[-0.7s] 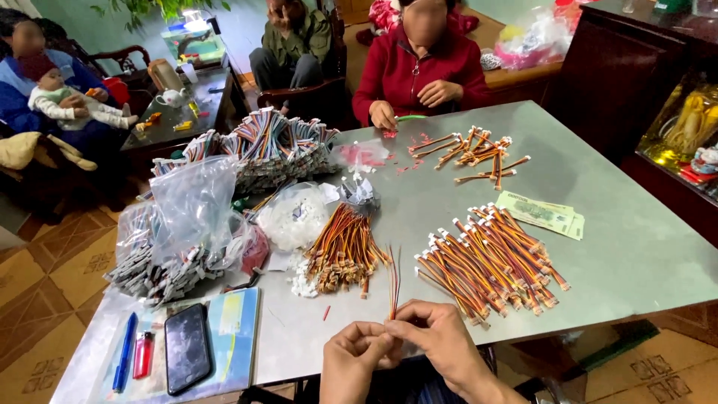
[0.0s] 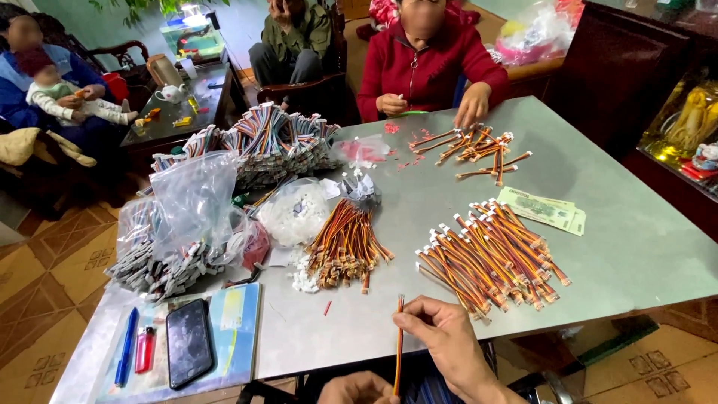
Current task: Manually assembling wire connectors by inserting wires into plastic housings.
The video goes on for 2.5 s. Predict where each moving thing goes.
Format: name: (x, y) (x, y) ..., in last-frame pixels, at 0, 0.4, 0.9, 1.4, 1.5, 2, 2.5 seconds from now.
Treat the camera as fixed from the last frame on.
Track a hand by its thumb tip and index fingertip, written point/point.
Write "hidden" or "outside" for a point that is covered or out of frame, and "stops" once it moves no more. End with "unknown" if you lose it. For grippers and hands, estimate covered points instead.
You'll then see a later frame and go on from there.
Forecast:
orange, red and brown wire cable: (399, 346) (389, 385) (394, 381) (399, 385) (405, 383) (426, 355) (430, 360)
left hand: (392, 393)/(392, 400) (379, 338)/(378, 344) (379, 337)/(378, 345) (376, 331)/(371, 345) (371, 327)/(367, 342) (320, 295)/(312, 290) (315, 295)/(311, 293)
right hand: (393, 317)/(395, 322) (374, 354)/(384, 367) (380, 347)/(395, 361) (378, 347)/(390, 360) (377, 344)/(381, 353) (391, 323)/(396, 334) (391, 327)/(397, 337)

